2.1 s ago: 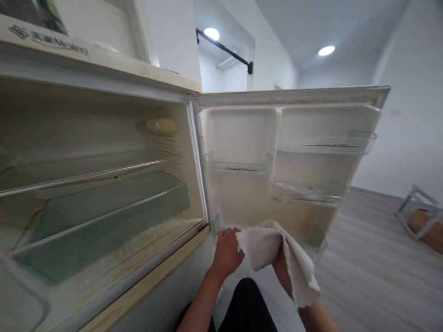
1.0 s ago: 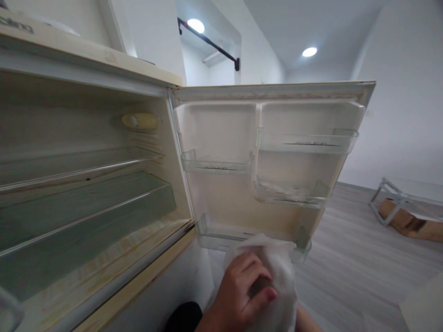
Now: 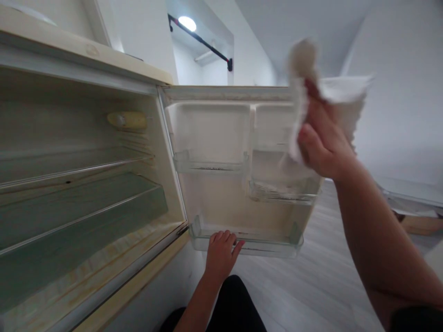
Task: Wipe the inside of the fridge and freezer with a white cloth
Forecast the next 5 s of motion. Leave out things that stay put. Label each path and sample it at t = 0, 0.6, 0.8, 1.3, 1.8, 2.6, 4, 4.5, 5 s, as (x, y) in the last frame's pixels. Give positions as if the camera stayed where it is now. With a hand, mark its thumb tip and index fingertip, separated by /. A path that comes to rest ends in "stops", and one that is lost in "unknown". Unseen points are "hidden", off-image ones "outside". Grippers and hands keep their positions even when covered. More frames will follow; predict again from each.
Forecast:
white cloth: hidden (283, 131) (301, 126) (281, 139) (296, 142) (252, 134) (274, 167) (262, 175) hidden
left hand: (242, 241)/(237, 245) (245, 232)/(241, 236) (245, 233)/(241, 236) (245, 234)/(240, 237) (242, 238)/(238, 242) stops

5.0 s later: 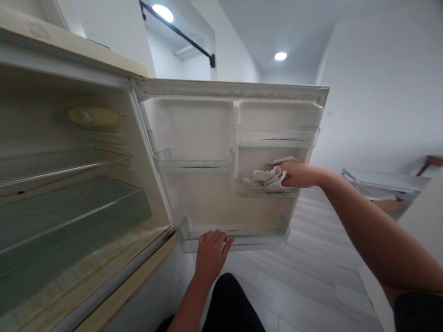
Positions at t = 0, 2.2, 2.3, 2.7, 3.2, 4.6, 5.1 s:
white cloth: hidden (250, 194) (218, 209) (191, 199) (214, 200) (241, 219) (198, 224)
left hand: (231, 239)/(227, 243) (235, 232)/(232, 233) unknown

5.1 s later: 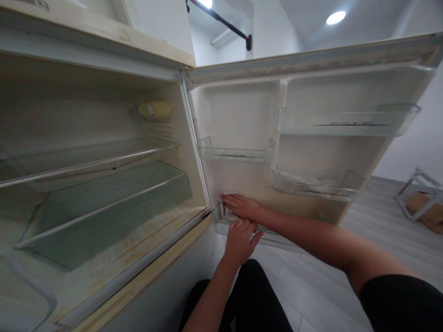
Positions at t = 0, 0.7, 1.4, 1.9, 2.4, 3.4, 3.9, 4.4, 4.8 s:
white cloth: (230, 208) (289, 213) (237, 225) (305, 231) (228, 229) (223, 228) (227, 225) (277, 224) (288, 223)
left hand: (260, 232)/(255, 232) (264, 230)/(260, 228) (232, 235)/(220, 218) (230, 236)/(221, 219) (221, 240)/(222, 222) (218, 231)/(214, 216) (228, 225)/(225, 211) (241, 231)/(236, 219) (237, 230)/(236, 219)
right hand: (234, 210)/(224, 206) (290, 223)/(286, 225) (235, 224)/(228, 224) (303, 227)/(291, 230) (243, 231)/(234, 223) (225, 231)/(226, 225) (228, 224)/(226, 220) (284, 223)/(286, 217) (290, 224)/(295, 212)

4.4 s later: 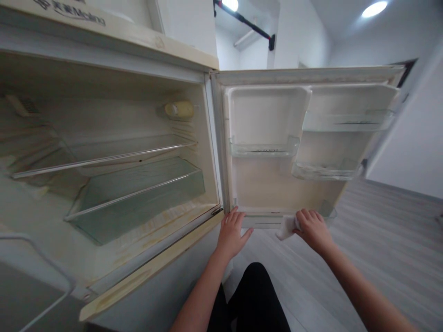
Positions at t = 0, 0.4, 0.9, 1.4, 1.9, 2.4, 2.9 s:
white cloth: (289, 226) (299, 226) (305, 230) (321, 234) (337, 238) (269, 234) (266, 236)
left hand: (251, 229)/(247, 216) (247, 228)/(247, 216) (242, 227)/(246, 217) (240, 228)/(246, 217) (240, 228)/(246, 217) (241, 228)/(247, 216) (245, 229)/(246, 216)
right hand: (295, 226)/(298, 220) (302, 227)/(308, 215) (310, 231)/(314, 219) unknown

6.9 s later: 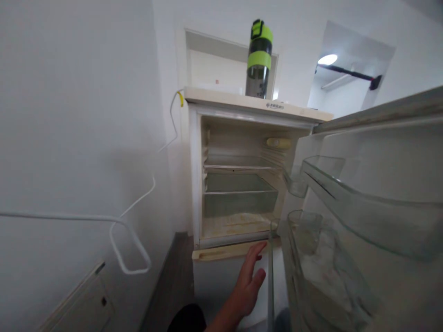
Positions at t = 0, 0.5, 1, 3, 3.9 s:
white cloth: hidden hidden outside (260, 311) (256, 305)
white upper fridge door: hidden hidden (243, 182) (241, 172) (241, 172)
left hand: (262, 272)/(265, 247) (176, 255)/(198, 240) (210, 247)/(185, 230) (259, 289)/(253, 285) (257, 288)/(251, 282)

